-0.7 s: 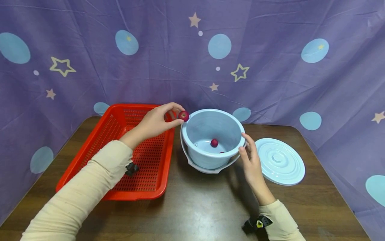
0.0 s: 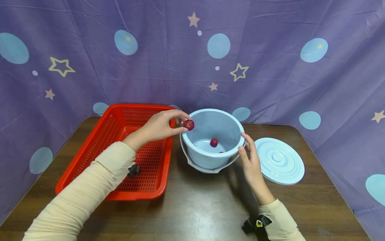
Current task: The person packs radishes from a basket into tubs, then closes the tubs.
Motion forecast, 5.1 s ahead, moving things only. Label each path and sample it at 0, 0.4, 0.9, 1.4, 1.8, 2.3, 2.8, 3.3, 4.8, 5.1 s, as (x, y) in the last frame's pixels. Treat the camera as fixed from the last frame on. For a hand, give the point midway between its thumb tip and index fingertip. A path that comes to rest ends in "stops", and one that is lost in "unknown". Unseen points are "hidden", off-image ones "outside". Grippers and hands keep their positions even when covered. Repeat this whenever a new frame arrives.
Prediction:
small red radish: (189, 125) (202, 139) hidden hidden hidden hidden hidden hidden hidden hidden
left hand: (184, 125) (184, 124) (188, 121) (195, 131) (212, 149) (239, 174) (254, 172) (257, 164) (252, 160) (251, 160)
right hand: (237, 139) (237, 140) (237, 139) (251, 135) (262, 145) (274, 158) (292, 165) (294, 168) stops

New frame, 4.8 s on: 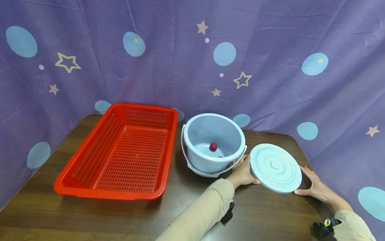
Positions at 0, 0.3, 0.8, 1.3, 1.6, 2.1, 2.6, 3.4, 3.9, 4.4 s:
round light blue lid: (276, 167) (276, 166) (276, 169) (281, 167) (288, 162) (296, 158) (289, 155) (240, 139) (220, 136) (213, 140)
left hand: (250, 167) (250, 167) (251, 166) (251, 165) (258, 161) (264, 156) (255, 155) (206, 142) (186, 138) (181, 141)
right hand: (292, 178) (292, 178) (293, 179) (301, 176) (309, 173) (319, 170) (315, 165) (265, 147) (244, 143) (236, 146)

